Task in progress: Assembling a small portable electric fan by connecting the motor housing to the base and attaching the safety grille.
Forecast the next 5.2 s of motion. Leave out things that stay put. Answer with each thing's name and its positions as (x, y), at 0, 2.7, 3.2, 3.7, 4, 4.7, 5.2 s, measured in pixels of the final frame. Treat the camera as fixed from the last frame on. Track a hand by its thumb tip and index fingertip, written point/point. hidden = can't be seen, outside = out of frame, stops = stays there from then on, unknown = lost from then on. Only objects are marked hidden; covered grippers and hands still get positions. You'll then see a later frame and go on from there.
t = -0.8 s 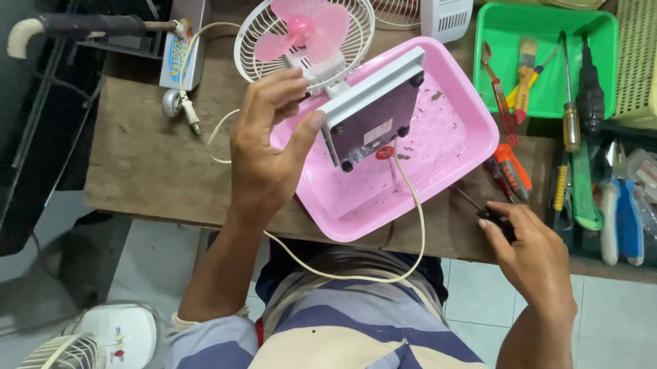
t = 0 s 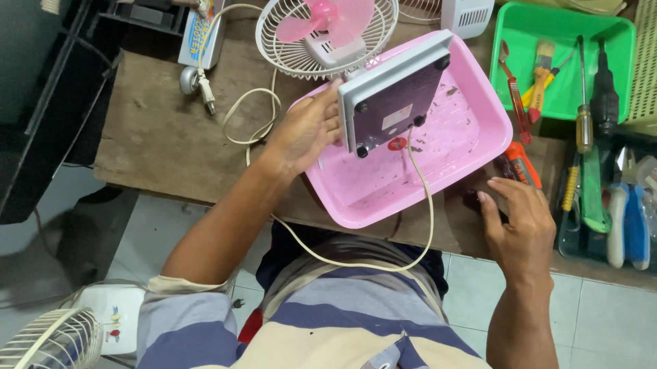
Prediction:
small white fan with pink blades: (354, 67) hidden hidden hidden (440, 70) (449, 97) (436, 87)
cream power cord with plug: (249, 141) (255, 138) (223, 120) (224, 120) (220, 118) (222, 119) (218, 115)
left hand: (340, 83)/(356, 87) (430, 193)/(445, 180) (359, 109)/(368, 103) (363, 44)/(369, 41) (353, 26)/(361, 24) (357, 40)/(368, 37) (346, 159)/(339, 134)

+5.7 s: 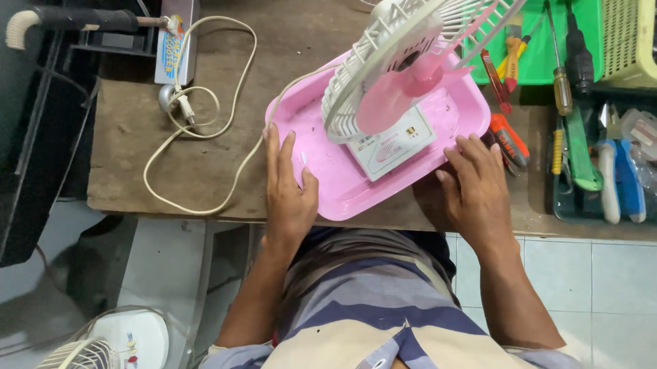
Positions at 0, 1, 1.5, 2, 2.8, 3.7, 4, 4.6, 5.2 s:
pink plastic tray: (378, 128) (366, 122) (361, 118) (360, 123) (355, 123) stops
orange-handled pliers: (505, 136) (505, 136) (505, 136) (500, 130) (501, 129) (562, 40) (551, 42) (532, 48) (532, 50)
left hand: (304, 170)/(291, 133) (296, 170)/(264, 135) (265, 146)/(249, 109) (254, 146)/(242, 124) (253, 144)/(248, 130) (251, 143)/(248, 131) (250, 142)/(248, 130) (237, 156)/(240, 146) (492, 187)/(527, 200)
right hand: (437, 172)/(446, 151) (483, 182)/(487, 173) (484, 147)/(490, 137) (500, 143)/(521, 122) (491, 141)/(512, 122) (557, 49)/(574, 30) (550, 48)/(565, 35) (532, 60)/(544, 52) (274, 239)/(269, 204)

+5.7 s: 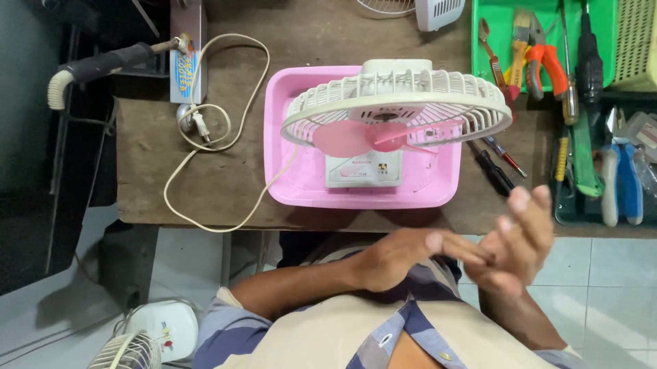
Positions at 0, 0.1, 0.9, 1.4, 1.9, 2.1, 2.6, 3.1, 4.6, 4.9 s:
small white fan with pink blades: (385, 121) (385, 121) (385, 121) (392, 119) (392, 124) (393, 123) (394, 120) (394, 121) (360, 151) (440, 115)
left hand: (438, 236)/(481, 260) (440, 214)/(479, 230) (292, 172)/(250, 119) (304, 147)/(294, 102) (299, 139)/(299, 107) (298, 139)/(297, 107) (284, 145)/(297, 113) (354, 178)/(297, 129) (279, 128)/(323, 87) (324, 158)/(316, 124)
right hand: (507, 288)/(495, 222) (480, 314)/(453, 247) (454, 161)/(497, 111) (473, 138)/(475, 120) (469, 147)/(478, 123) (470, 157)/(463, 146) (419, 137)/(424, 134) (403, 120)/(404, 109) (398, 114)/(406, 82) (398, 121)/(415, 97)

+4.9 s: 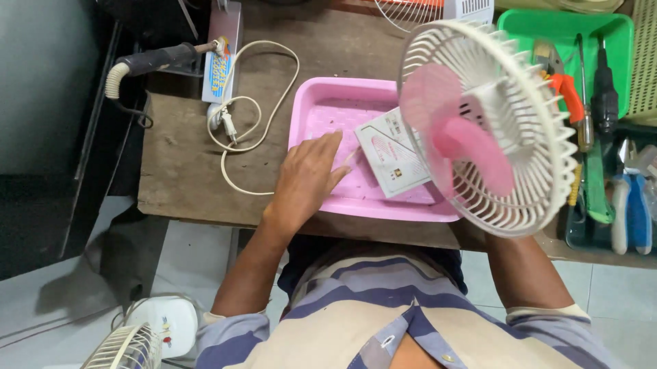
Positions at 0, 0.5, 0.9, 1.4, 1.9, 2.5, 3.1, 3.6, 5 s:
small white fan with pink blades: (467, 133) (515, 136) (438, 125) (415, 123) (415, 123) (410, 129) (411, 136) (415, 140) (405, 136)
cream power cord with plug: (241, 148) (243, 148) (256, 121) (268, 119) stops
left hand: (347, 166)/(343, 133) (333, 101)/(345, 92) (412, 14)/(413, 15) (399, 43)/(412, 21) (353, 139)/(354, 110) (393, 169)/(380, 86) (393, 158)/(402, 121) (384, 153)/(393, 125) (345, 181)/(355, 143)
right hand: (424, 136)/(443, 114) (418, 144)/(435, 121) (415, 149)/(432, 123) (421, 162)/(430, 171) (419, 164)/(425, 155) (433, 165)/(433, 133) (459, 148)/(455, 145) (458, 148)/(457, 142) (479, 136)/(462, 137)

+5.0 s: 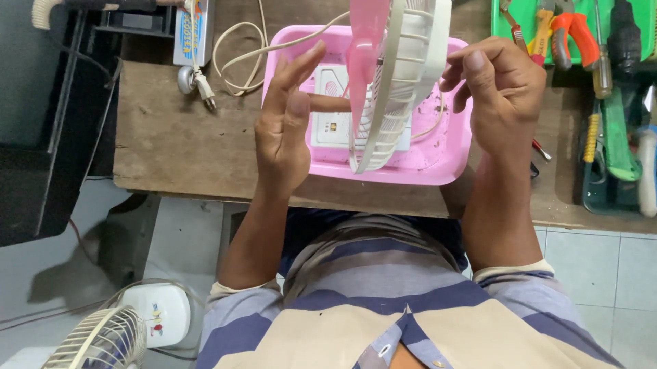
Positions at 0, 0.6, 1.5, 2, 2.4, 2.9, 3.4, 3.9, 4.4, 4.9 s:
left hand: (302, 97)/(315, 53) (286, 19)/(356, 4) (290, 21)/outside (283, 99)/(303, 48) (291, 46)/(321, 22) (284, 85)/(333, 29) (297, 71)/(327, 45) (272, 78)/(316, 13) (289, 61)/(323, 36) (272, 80)/(324, 16)
right hand: (472, 51)/(453, 62) (436, 72)/(428, 79) (434, 81)/(427, 80) (436, 82)/(429, 79) (431, 84)/(425, 89) (414, 120)/(420, 112) (406, 117)/(425, 119) (409, 115)/(424, 119) stops

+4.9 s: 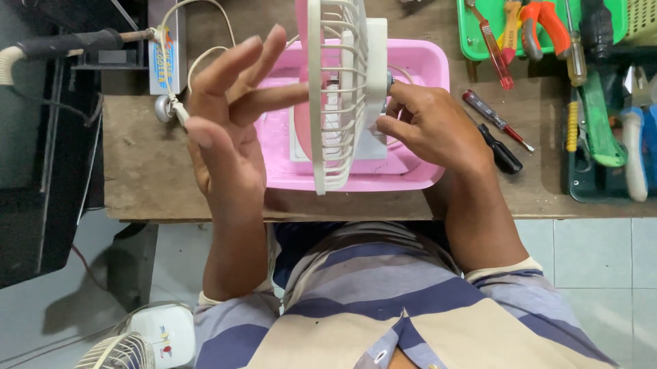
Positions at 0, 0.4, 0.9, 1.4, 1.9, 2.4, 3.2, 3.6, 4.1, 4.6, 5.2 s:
left hand: (193, 129)/(254, 52) (264, 130)/(283, 110) (299, 102)/(267, 26) (300, 131)/(286, 106) (305, 100)/(292, 63) (307, 100)/(296, 52) (309, 98)/(302, 58) (307, 96)/(303, 58) (308, 96)/(306, 64) (307, 96)/(306, 64) (307, 99)/(301, 59)
right hand: (381, 121)/(395, 126) (382, 122)/(398, 127) (382, 122)/(398, 128) (380, 122)/(396, 127) (380, 122)/(396, 128) (381, 121)/(385, 124) (379, 120)/(378, 122) (382, 122)/(384, 124) (381, 122)/(385, 125) (381, 123)/(389, 126) (381, 121)/(377, 120)

